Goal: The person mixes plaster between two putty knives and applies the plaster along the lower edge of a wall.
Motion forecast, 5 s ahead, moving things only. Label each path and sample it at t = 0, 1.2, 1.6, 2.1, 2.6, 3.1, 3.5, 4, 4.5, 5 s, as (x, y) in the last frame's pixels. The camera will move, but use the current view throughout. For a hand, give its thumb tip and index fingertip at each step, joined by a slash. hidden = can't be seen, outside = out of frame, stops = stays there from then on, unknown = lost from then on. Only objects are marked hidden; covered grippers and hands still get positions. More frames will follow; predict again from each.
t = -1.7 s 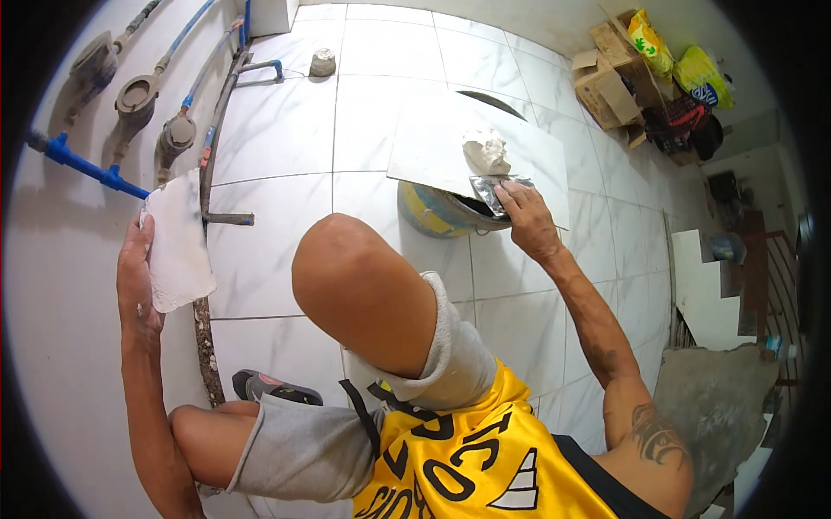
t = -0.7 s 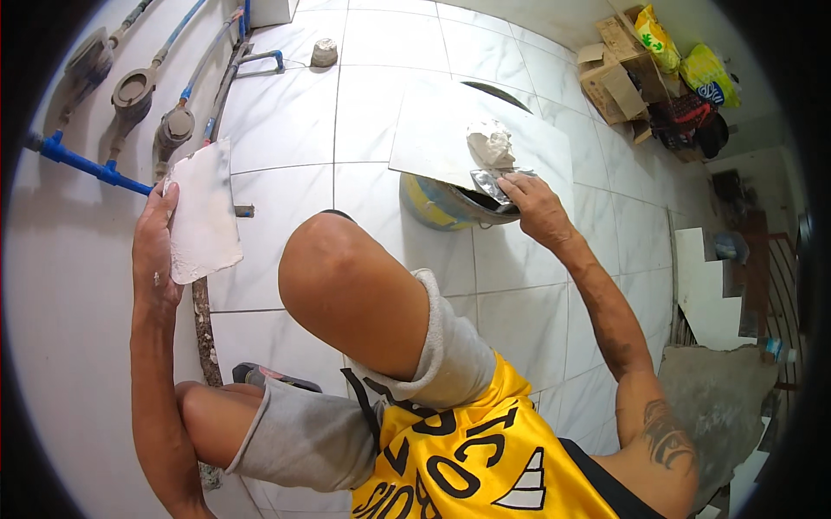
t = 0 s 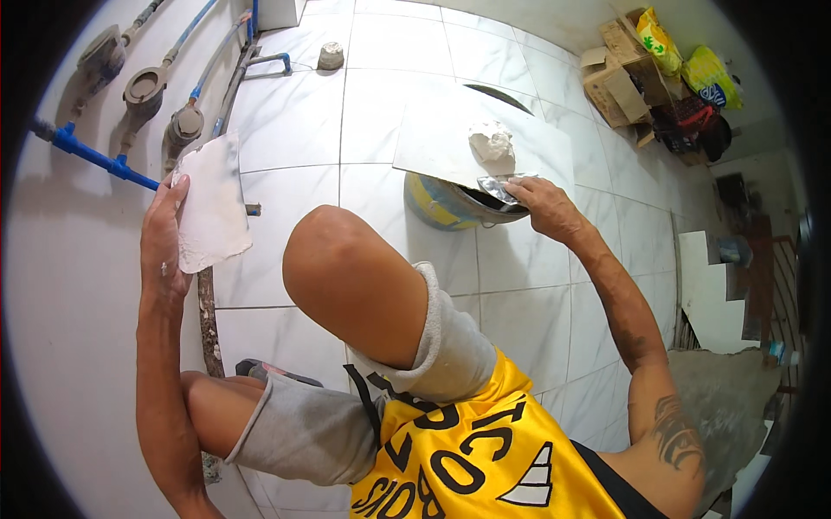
white plaster-coated putty knife: (212, 205) (215, 224) (149, 231) (128, 264) (110, 276) (117, 289) (106, 306) (86, 312) (89, 328) (122, 400)
dark steel putty knife: (503, 188) (183, 208) (164, 260) (141, 213) (152, 156) (108, 248) (107, 242) (150, 225) (141, 202) (136, 293)
left hand: (184, 173)/(199, 162) (174, 179)/(203, 151) (126, 213)/(140, 184) (94, 260)/(102, 234) (80, 291)/(91, 264) (87, 287)/(102, 253) (80, 302)/(94, 275) (73, 317)/(79, 297) (66, 330)/(74, 323) (96, 403)/(99, 379)
right hand: (531, 199)/(511, 184) (259, 219)/(148, 189) (222, 263)/(150, 280) (201, 177)/(126, 233) (168, 153)/(159, 152) (155, 219)/(93, 261) (152, 226)/(88, 253) (185, 187)/(137, 231) (175, 193)/(151, 195) (173, 268)/(148, 285)

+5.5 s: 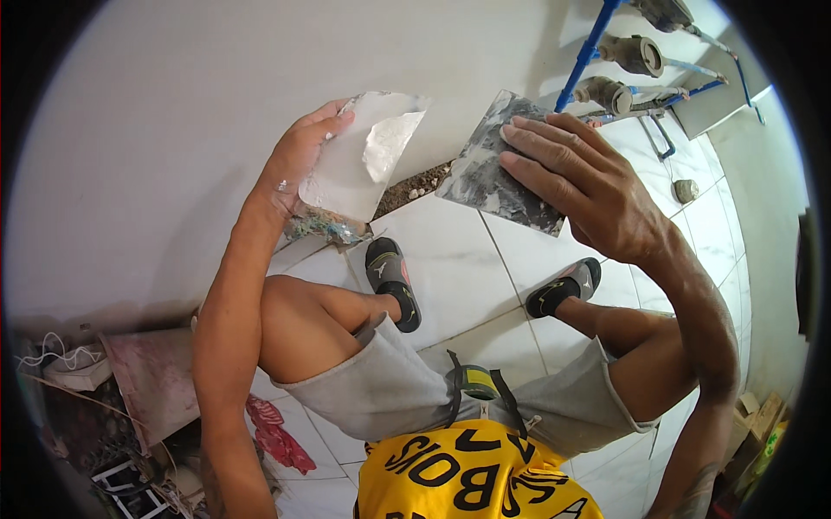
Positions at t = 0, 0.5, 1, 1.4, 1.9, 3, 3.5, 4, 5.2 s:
white plaster-coated putty knife: (362, 156) (366, 159) (378, 151) (380, 152) (343, 138) (271, 233) (271, 230) (279, 221) (279, 223)
dark steel putty knife: (500, 169) (438, 158) (439, 214) (437, 206) (454, 198) (398, 206) (400, 199) (410, 187) (389, 196)
left hand: (352, 109)/(371, 105) (360, 113)/(379, 107) (374, 104)/(391, 98) (376, 103)/(389, 93) (321, 94)/(341, 78) (271, 201)/(282, 188) (268, 201)/(281, 192) (274, 195)/(288, 184) (273, 199)/(287, 185)
right hand: (552, 183)/(512, 157) (499, 173)/(438, 156) (492, 245)/(449, 223) (494, 232)/(449, 212) (521, 199)/(471, 182) (406, 207)/(400, 204) (390, 211)/(399, 205) (392, 193)/(407, 192) (373, 207)/(385, 205)

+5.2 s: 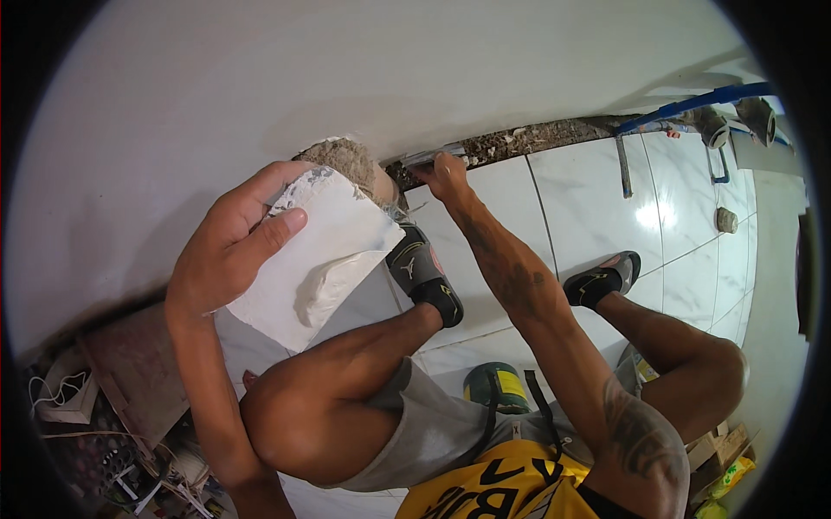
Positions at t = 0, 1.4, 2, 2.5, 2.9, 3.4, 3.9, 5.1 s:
white plaster-coated putty knife: (316, 257) (324, 257) (323, 261) (328, 255) (320, 257) (320, 258) (315, 257) (331, 249)
dark steel putty knife: (432, 157) (449, 156) (448, 133) (448, 165) (435, 156) (424, 140) (454, 169) (467, 156)
right hand: (410, 168)/(426, 167) (436, 167)/(448, 163) (450, 124)/(446, 121) (446, 168)/(438, 164) (428, 161)/(423, 158) (429, 132)/(416, 126) (459, 171)/(451, 168) (464, 158)/(453, 155)

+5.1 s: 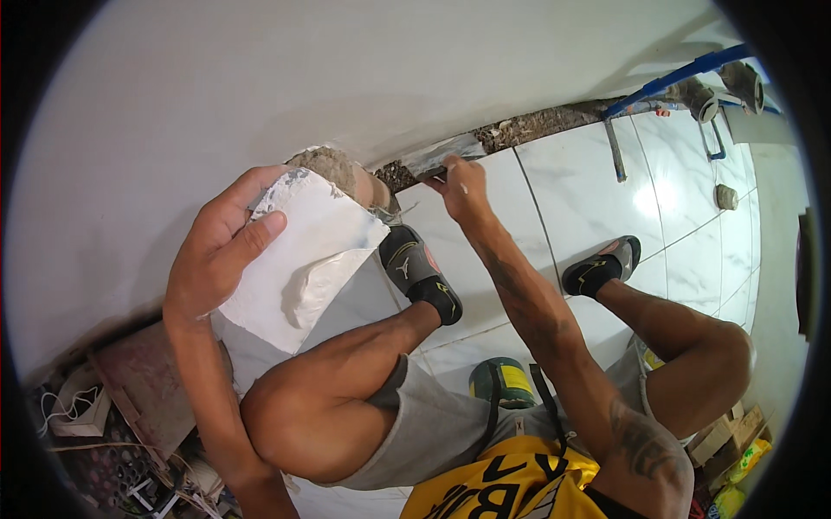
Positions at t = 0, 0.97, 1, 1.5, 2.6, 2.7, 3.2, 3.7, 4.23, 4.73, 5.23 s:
white plaster-coated putty knife: (303, 257) (287, 263) (290, 261) (303, 237) (368, 216) (367, 215) (331, 212) (337, 234) (349, 235) (355, 235) (351, 242)
dark steel putty knife: (443, 157) (393, 141) (395, 140) (491, 135) (447, 321) (452, 319) (544, 141) (478, 157) (473, 147) (478, 142) (470, 130)
left hand: (280, 220)/(299, 186) (272, 219)/(290, 185) (273, 217)/(291, 184) (282, 187)/(299, 165) (381, 159)/(395, 139) (376, 160)/(390, 140) (319, 163)/(332, 140) (336, 178)/(349, 156) (333, 183)/(353, 155) (339, 185)/(364, 153) (336, 189)/(358, 157)
right hand: (440, 160)/(429, 158) (384, 147)/(403, 147) (385, 144)/(403, 145) (507, 164)/(486, 147) (509, 318)/(466, 300) (520, 317)/(478, 296) (549, 170)/(531, 159) (478, 161)/(472, 158) (473, 150)/(467, 147) (466, 149)/(465, 142) (470, 125)/(463, 119)

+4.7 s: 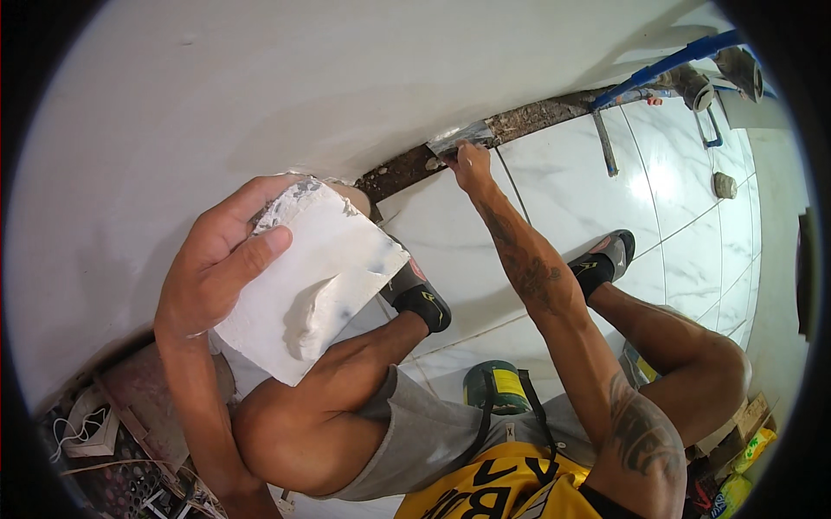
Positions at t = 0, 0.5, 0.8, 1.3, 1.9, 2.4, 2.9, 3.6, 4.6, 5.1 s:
white plaster-coated putty knife: (310, 279) (308, 284) (311, 286) (316, 285) (331, 279) (298, 299) (301, 296) (309, 293) (279, 307) (284, 299)
dark steel putty knife: (461, 141) (450, 131) (464, 119) (450, 155) (464, 144) (428, 144) (434, 159) (425, 161) (384, 155) (409, 180)
left hand: (287, 232)/(315, 189) (285, 236)/(310, 193) (288, 235)/(313, 193) (293, 239)/(319, 194) (312, 232)/(336, 185) (272, 254)/(297, 205) (275, 251)/(301, 198) (278, 251)/(300, 204) (247, 269)/(268, 219) (247, 260)/(267, 210)
right hand: (449, 149)/(448, 142) (450, 126)/(442, 120) (462, 115)/(451, 114) (447, 159)/(442, 158) (455, 150)/(453, 149) (421, 134)/(414, 133) (435, 165)/(424, 165) (422, 164)/(413, 163) (381, 143)/(375, 141) (408, 186)/(402, 188)

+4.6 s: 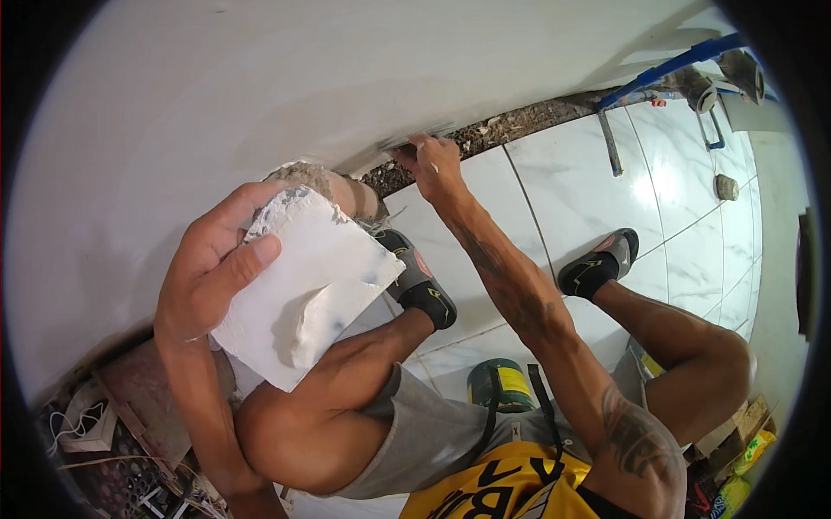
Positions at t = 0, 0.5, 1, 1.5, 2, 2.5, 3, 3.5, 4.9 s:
dark steel putty knife: (412, 144) (434, 172) (419, 166) (414, 161) (398, 153) (449, 169) (446, 155) (434, 152) (426, 167)
right hand: (409, 132)/(403, 130) (433, 178)/(427, 179) (415, 166)/(409, 170) (392, 169)/(403, 167) (400, 149)/(390, 148) (452, 176)/(446, 177) (431, 165)/(439, 167) (419, 163)/(430, 160) (426, 167)/(421, 168)

